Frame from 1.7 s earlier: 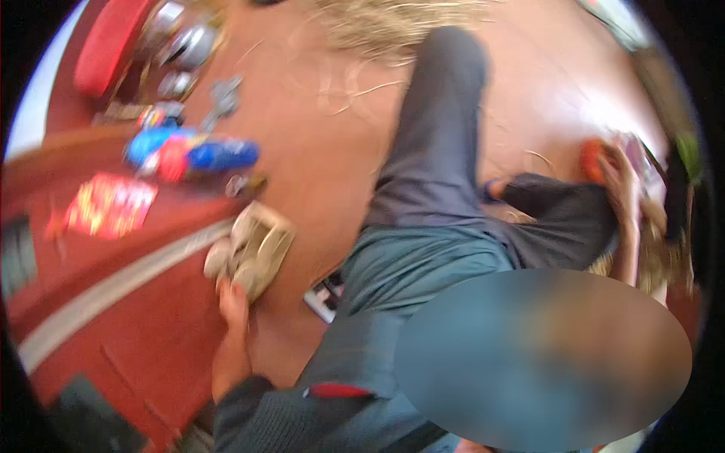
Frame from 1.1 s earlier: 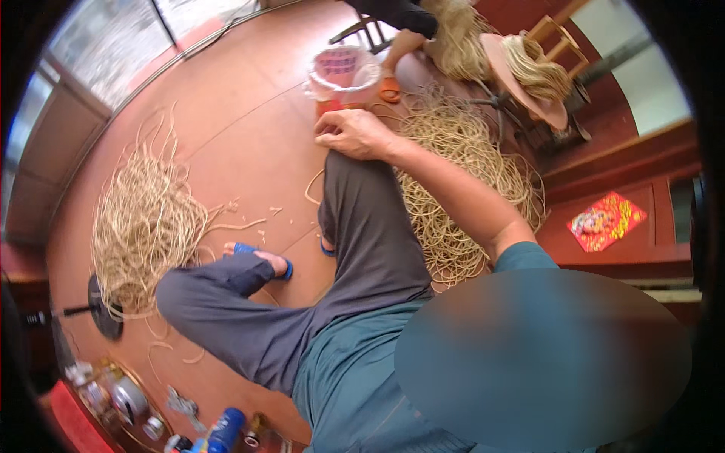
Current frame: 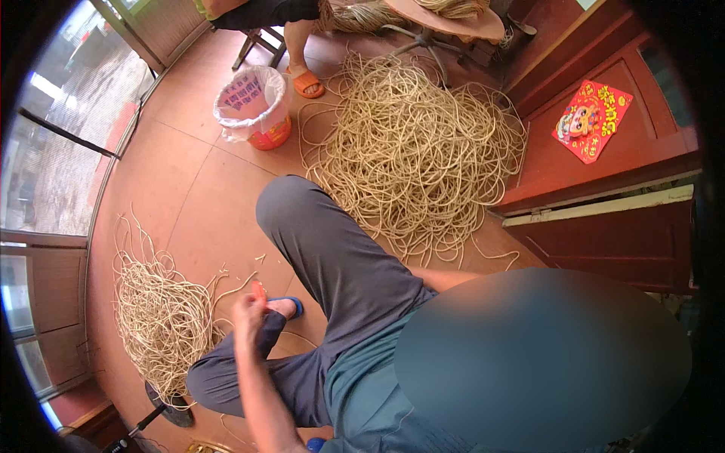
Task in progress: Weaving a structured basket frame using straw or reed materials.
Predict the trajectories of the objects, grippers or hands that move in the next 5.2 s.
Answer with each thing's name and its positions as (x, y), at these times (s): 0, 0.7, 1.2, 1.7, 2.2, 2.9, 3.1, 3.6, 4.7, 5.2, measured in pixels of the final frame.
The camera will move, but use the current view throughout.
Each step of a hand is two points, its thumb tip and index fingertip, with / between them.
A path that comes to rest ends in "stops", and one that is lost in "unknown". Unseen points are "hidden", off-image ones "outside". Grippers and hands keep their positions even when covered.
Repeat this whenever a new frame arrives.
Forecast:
red-handled scissors: (259, 294) (258, 244) (321, 147) stops
wire basket frame: hidden hidden hidden hidden hidden outside outside outside outside (280, 22)
left hand: (260, 297)/(260, 297) (257, 248)/(254, 250) (265, 216)/(267, 210) (290, 309)/(291, 306) (298, 322)/(295, 312) (306, 322)/(302, 315) (308, 319)/(303, 313) (310, 319)/(305, 312) (315, 320)/(308, 310) (318, 319)/(310, 310)
right hand: (372, 268)/(371, 270) (374, 264)/(371, 268) (367, 213)/(364, 206) (341, 144)/(344, 127) (329, 66)/(343, 48) (268, 168)/(262, 146) (286, 157)/(282, 139) (335, 107)/(326, 123) (359, 79)/(357, 87) (348, 94)/(353, 96)

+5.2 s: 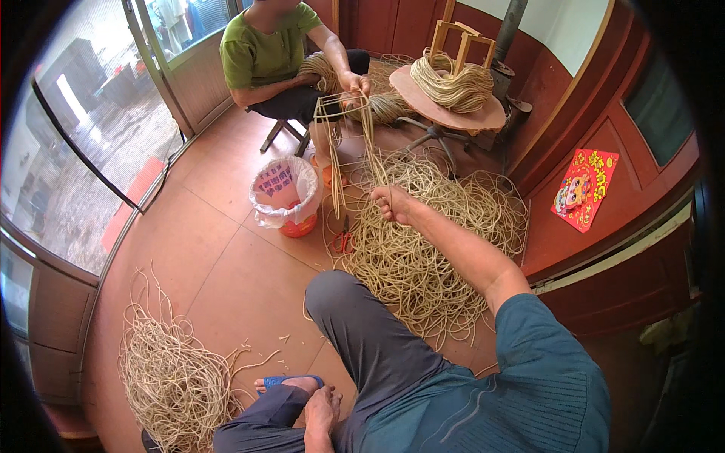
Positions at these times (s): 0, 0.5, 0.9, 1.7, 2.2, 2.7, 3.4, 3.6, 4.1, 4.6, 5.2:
wire basket frame: (349, 147) (350, 213) (351, 233) (347, 247) (349, 249) (351, 246) (359, 220) (355, 185) (372, 176) hidden hidden
right hand: (372, 193)/(376, 195) (385, 245)/(400, 245) (390, 259)/(386, 264) (388, 268)/(381, 273) (387, 271)/(382, 278) (385, 270)/(382, 278) (381, 250)/(373, 262) (409, 195)/(385, 210) (399, 259)/(392, 269) (406, 169)/(402, 182) (417, 136)/(417, 141)

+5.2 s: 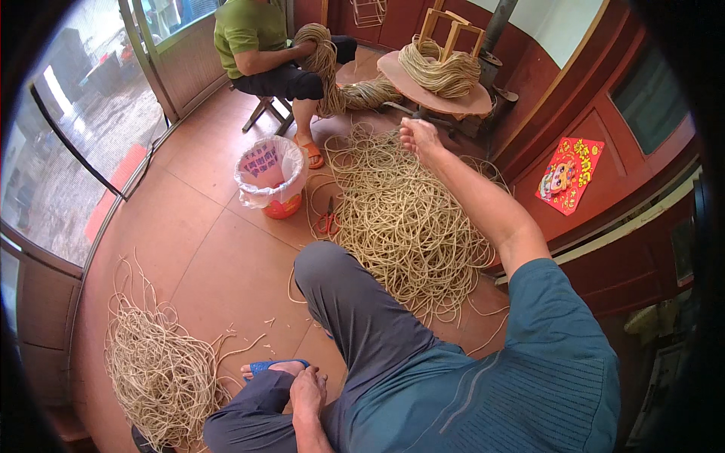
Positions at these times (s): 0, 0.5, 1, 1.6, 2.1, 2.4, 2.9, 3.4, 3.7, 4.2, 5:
wire basket frame: (368, 12) (368, 12) (345, 81) (284, 142) (210, 322) (246, 357) (228, 371) (263, 396) (264, 377) (264, 377) (267, 385)
left hand: (324, 377)/(316, 370) (321, 380)/(312, 373) (321, 380)/(313, 373) (272, 358)/(267, 350) (222, 369)/(219, 355) (227, 374)/(234, 373) (230, 350)/(216, 359) (214, 357)/(204, 357) (292, 388)/(285, 378) (307, 390)/(301, 383) (348, 409)/(342, 415)
right hand: (403, 117)/(401, 123) (402, 45)/(400, 59) (351, 44)/(345, 61) (263, 123)/(269, 143) (229, 284)/(248, 302) (259, 310)/(261, 338) (246, 323)/(228, 301) (264, 359)/(281, 371) (298, 354)/(301, 364) (302, 362)/(307, 372) (314, 390)/(310, 384)

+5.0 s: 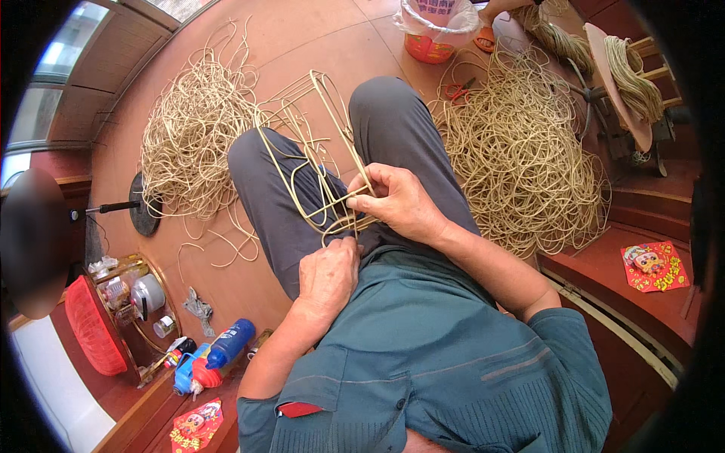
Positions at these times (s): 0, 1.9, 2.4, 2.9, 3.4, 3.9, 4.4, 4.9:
wire basket frame: (315, 156) (320, 162) (323, 151) (324, 156) (323, 154) (324, 156) (314, 134) (323, 143)
left hand: (360, 249)/(348, 250) (346, 178)/(338, 175) (343, 166)/(339, 162) (316, 114)/(298, 110) (310, 95)/(298, 94) (305, 87)/(300, 90) (295, 97)/(291, 96) (333, 171)/(330, 167)
right hand: (351, 201)/(351, 194) (364, 171)/(360, 173) (371, 167)/(368, 168) (379, 187)/(370, 184) (384, 209)/(377, 202) (385, 221)/(379, 211) (384, 215)/(380, 205) (363, 187)/(365, 162)

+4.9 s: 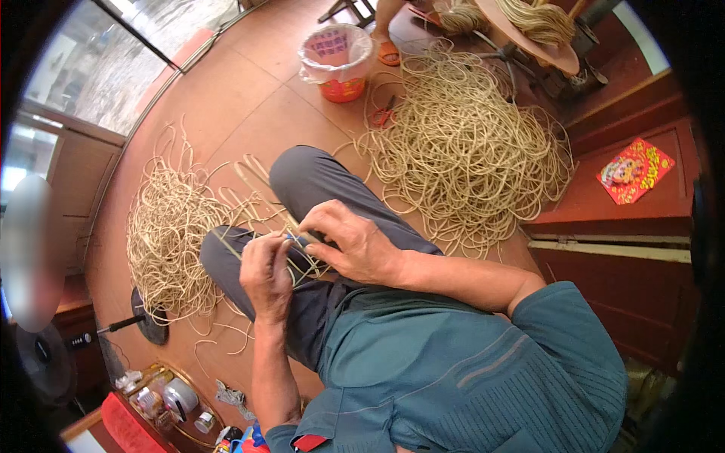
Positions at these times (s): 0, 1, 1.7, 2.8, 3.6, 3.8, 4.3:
wire basket frame: (266, 224) (259, 220) (264, 210) (273, 217) (255, 216) (243, 221) (246, 217)
strand of straw cord: hidden hidden hidden (460, 155) (309, 157) (309, 185) (317, 192)
left hand: (285, 243)/(281, 241) (255, 253)/(252, 249) (264, 245)/(264, 241) (267, 257)/(266, 254) (284, 245)/(280, 238) (287, 244)/(281, 237) (292, 242)/(302, 221)
right hand: (312, 248)/(304, 226) (280, 252)/(289, 245) (285, 254)/(283, 244) (453, 164)/(455, 152) (333, 199)/(313, 189) (308, 251)/(296, 239) (312, 266)/(313, 259)

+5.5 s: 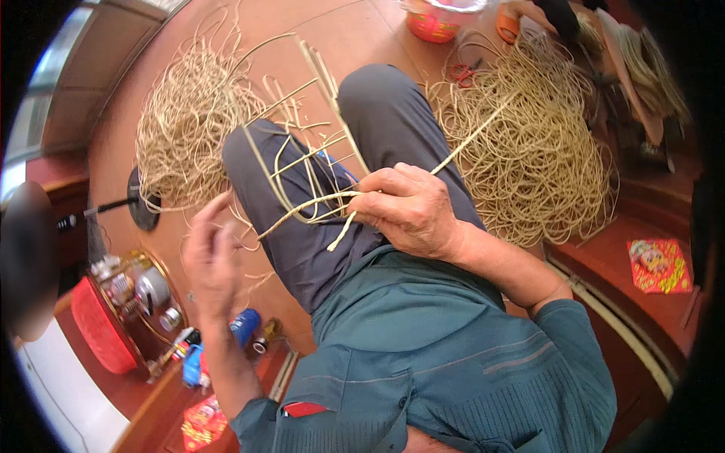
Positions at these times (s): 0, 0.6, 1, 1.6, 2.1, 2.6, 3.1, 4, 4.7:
wire basket frame: (297, 136) (301, 129) (330, 127) (330, 128) (323, 129) (321, 125) (326, 129) (312, 130) (304, 120)
strand of straw cord: (360, 197) (336, 202) (325, 205) (324, 197) (342, 200) (330, 204) (324, 195) (272, 195) (342, 156)
left hand: (230, 225)/(224, 196) (145, 231)/(153, 229) (121, 243)/(121, 230) (189, 218)/(190, 212) (287, 99)/(293, 102) (284, 221)/(287, 193) (239, 221)/(244, 209) (256, 213)/(263, 202) (326, 178)/(325, 175)
right hand: (360, 218)/(362, 212) (352, 223)/(351, 219) (345, 227)/(347, 222) (342, 222)/(351, 215) (338, 226)/(344, 220) (339, 229)/(344, 221) (344, 221)/(349, 213) (340, 221)/(345, 210) (346, 201)/(342, 186)

